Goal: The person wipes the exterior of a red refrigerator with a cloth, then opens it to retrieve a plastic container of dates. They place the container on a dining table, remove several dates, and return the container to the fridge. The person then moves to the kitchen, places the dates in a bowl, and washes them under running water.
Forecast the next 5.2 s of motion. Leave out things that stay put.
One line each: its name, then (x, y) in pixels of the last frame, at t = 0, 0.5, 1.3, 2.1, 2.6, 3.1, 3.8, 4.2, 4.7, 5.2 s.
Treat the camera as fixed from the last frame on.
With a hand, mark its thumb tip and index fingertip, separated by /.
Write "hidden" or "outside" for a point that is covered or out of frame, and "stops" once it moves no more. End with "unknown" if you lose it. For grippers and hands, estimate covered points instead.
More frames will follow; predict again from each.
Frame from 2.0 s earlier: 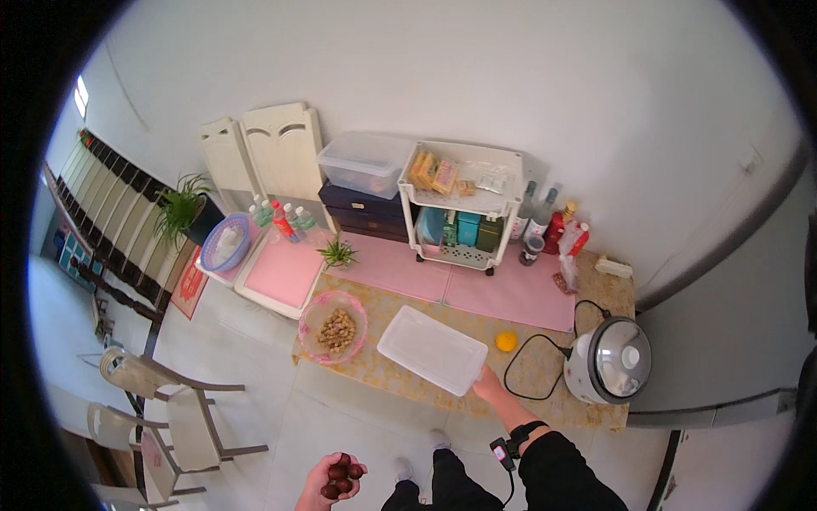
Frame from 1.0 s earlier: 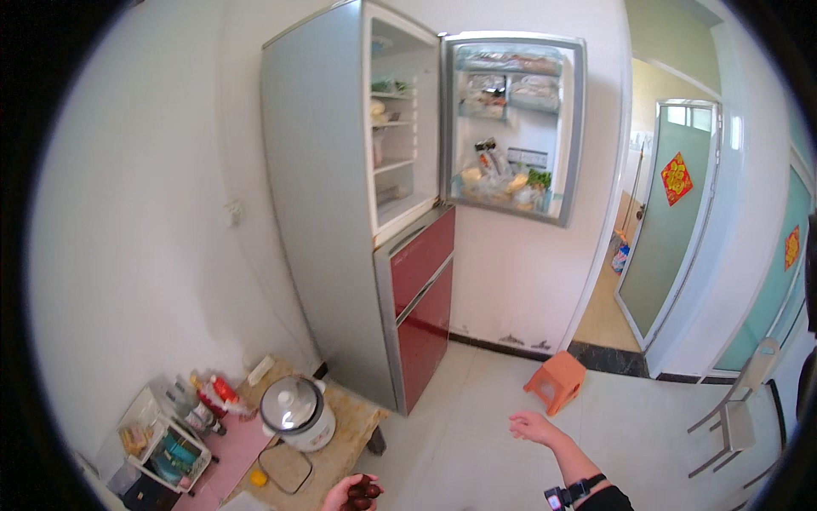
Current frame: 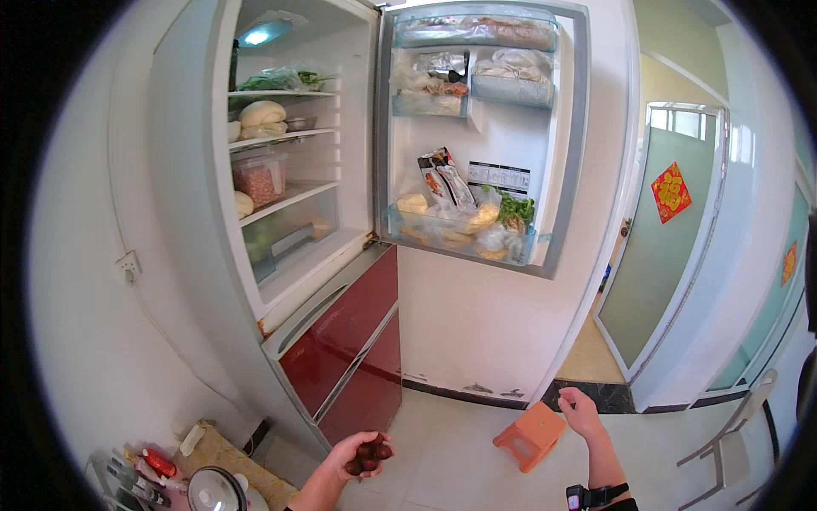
handful of dark red dates: (368, 456) (392, 385) (388, 372) (441, 342) (424, 350) (377, 341) (400, 348) (468, 341) (586, 365) (653, 361)
red upper refrigerator door: (477, 138) (477, 138) (470, 140) (505, 143) (437, 170) (390, 157) (377, 169) (377, 169) hidden hidden
left hand: (372, 435)/(387, 442) (396, 364)/(409, 372) (390, 347)/(403, 355) (445, 317)/(456, 326) (427, 326)/(435, 331) (370, 318)/(380, 318) (389, 330)/(405, 332) (463, 331)/(474, 336) (589, 352)/(594, 360) (660, 353)/(662, 361)
right hand: (561, 401)/(564, 392) (575, 301)/(582, 292) (561, 264)/(568, 258) (527, 320)/(535, 295) (446, 329)/(456, 291) (392, 319)/(386, 294) (447, 348)/(439, 338) (574, 364)/(574, 362) (657, 431)/(660, 431) (681, 448)/(683, 452)

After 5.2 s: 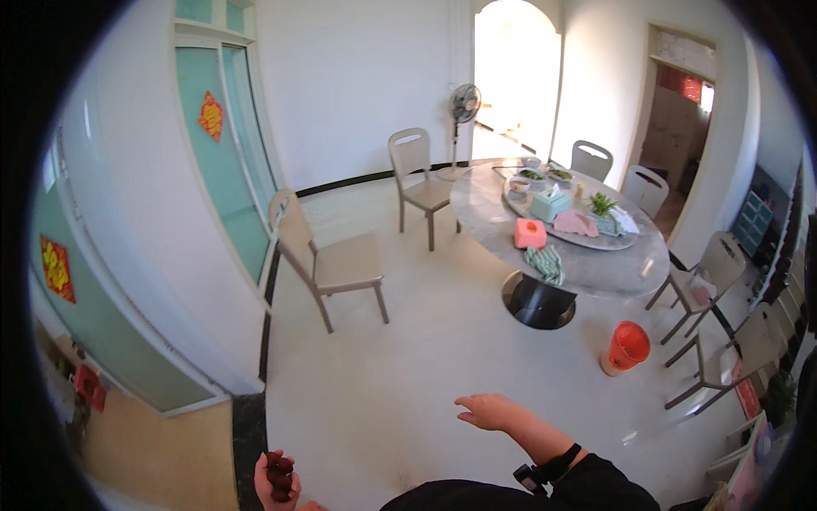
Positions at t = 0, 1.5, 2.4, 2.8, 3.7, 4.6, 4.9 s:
handful of dark red dates: (280, 477) (403, 202) (406, 176) (378, 166) (320, 156) (276, 155) (266, 156)
green and white striped cloth: (545, 262) (531, 227) (429, 157) (389, 145) (323, 136) (279, 140) (266, 142)
pink box: (530, 234) (515, 221) (428, 145) (386, 134) (321, 130) (277, 136) (264, 139)
left hand: (260, 454)/(278, 454) (407, 194)/(414, 198) (412, 167)/(419, 174) (383, 159)/(388, 164) (320, 152)/(324, 154) (276, 151)/(279, 154) (264, 153)/(267, 155)
right hand: (460, 417)/(458, 404) (533, 245)/(546, 235) (439, 177)/(439, 162) (399, 158)/(397, 149) (333, 145)/(326, 140) (287, 145)/(281, 143) (274, 147)/(267, 145)

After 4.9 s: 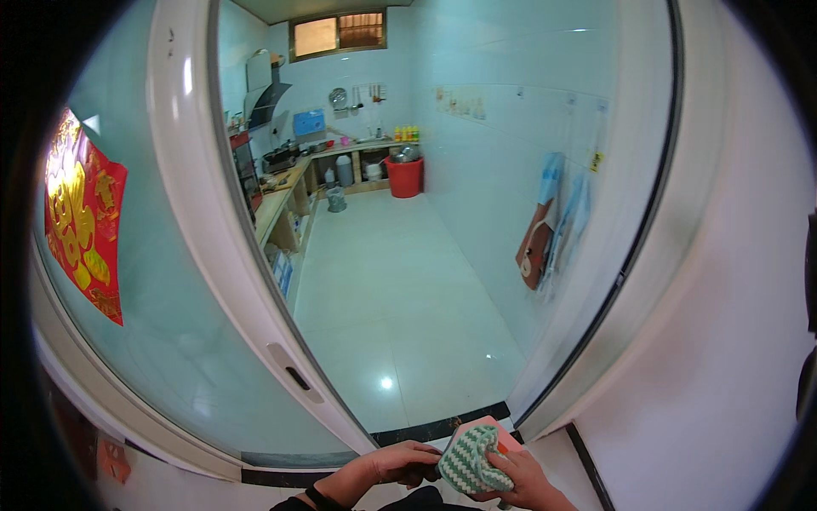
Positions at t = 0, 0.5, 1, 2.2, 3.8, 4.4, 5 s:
handful of dark red dates: (416, 474) (417, 377) (389, 320) (313, 230) (271, 198) (271, 204) (295, 184)
green and white striped cloth: (472, 461) (456, 338) (413, 275) (325, 206) (273, 201) stops
pink box: (492, 434) (463, 317) (416, 260) (327, 199) (269, 198) (262, 200) (262, 200)
left hand: (442, 455)/(450, 463) (431, 354)/(439, 365) (393, 301)/(401, 309) (315, 222)/(319, 228) (268, 195)/(272, 199) (266, 203)/(272, 204) (296, 180)/(299, 182)
right hand: (483, 491)/(485, 451) (472, 365)/(463, 333) (431, 292)/(414, 273) (336, 213)/(326, 206) (277, 203)/(270, 201) (279, 203)/(269, 200) (322, 183)/(322, 184)

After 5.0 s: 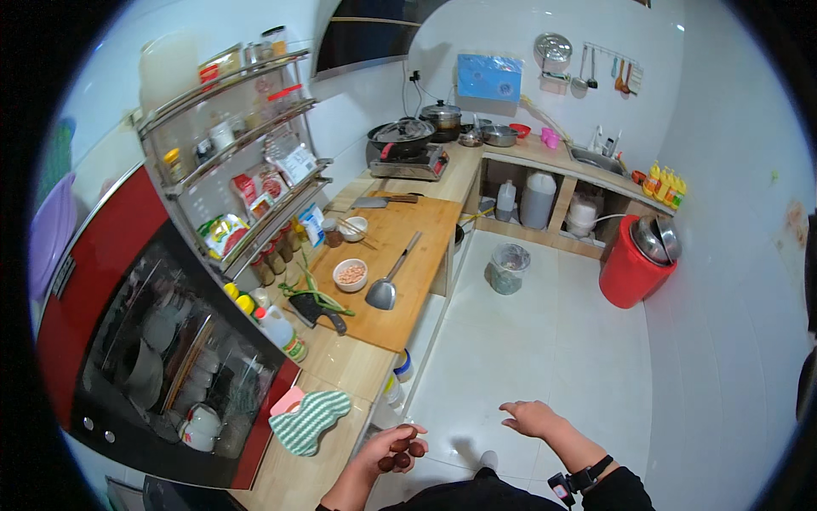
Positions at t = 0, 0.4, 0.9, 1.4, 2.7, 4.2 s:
handful of dark red dates: (401, 454) (480, 405) (463, 340) (431, 280) (416, 274) hidden
left hand: (408, 429)/(422, 433) (486, 384)/(496, 391) (464, 322)/(471, 330) (423, 265)/(427, 270) (413, 272)/(415, 275) (418, 260)/(419, 265)
right hand: (504, 424)/(504, 409) (558, 400)/(556, 390) (547, 350)/(544, 345) (512, 300)/(510, 300) (421, 318)/(420, 324) (392, 355)/(394, 364)

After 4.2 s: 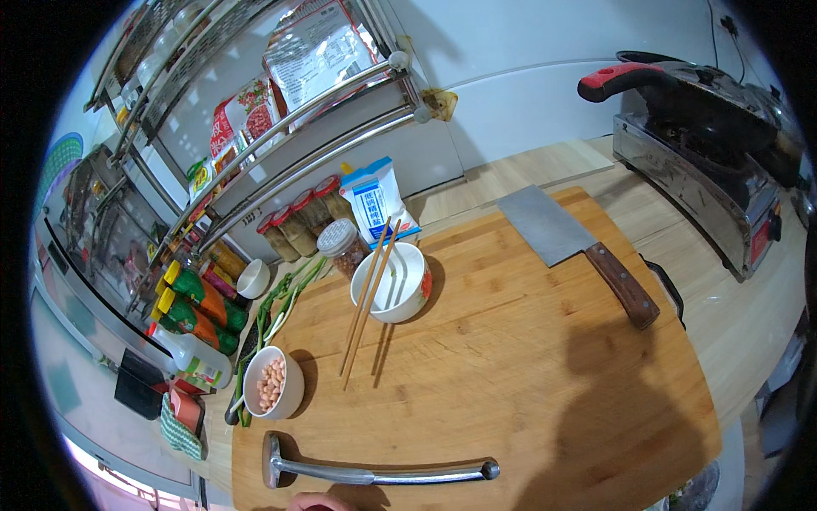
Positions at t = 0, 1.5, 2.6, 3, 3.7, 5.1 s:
handful of dark red dates: hidden (363, 473) outside hidden hidden outside
white plate with pink flowers: hidden outside (570, 452) stops
left hand: outside (365, 432)/(383, 444) outside unknown
right hand: (368, 467)/(363, 473) outside outside unknown

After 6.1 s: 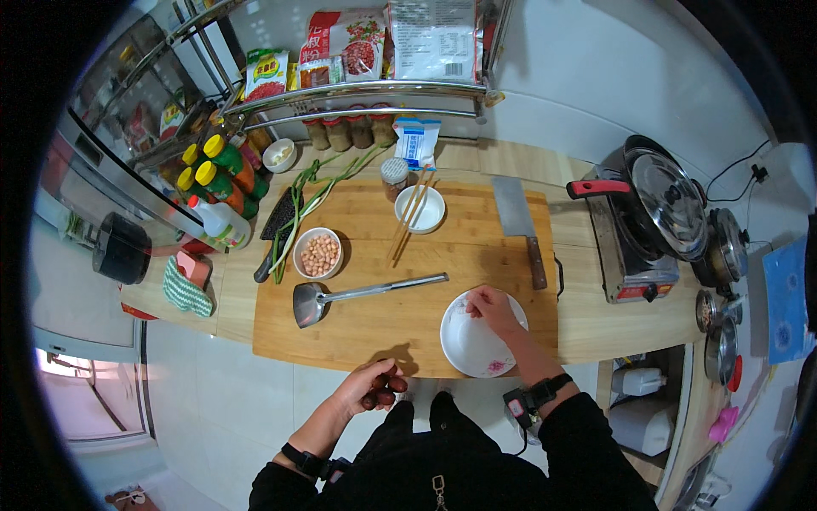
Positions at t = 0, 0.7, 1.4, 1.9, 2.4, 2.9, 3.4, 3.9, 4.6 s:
handful of dark red dates: (383, 391) (440, 403) (538, 473) (608, 490) (660, 492) (682, 495) (697, 484) stops
left hand: (389, 357)/(400, 376) (464, 382)/(459, 401) (561, 459)/(551, 471) (625, 481)/(615, 491) (671, 488)/(662, 496) (689, 493)/(681, 498) (705, 480)/(696, 486) stops
right hand: (471, 295)/(469, 304) (606, 422)/(597, 413) (595, 501)/(599, 495) outside outside outside outside outside/(659, 510) (657, 505)/(652, 507)

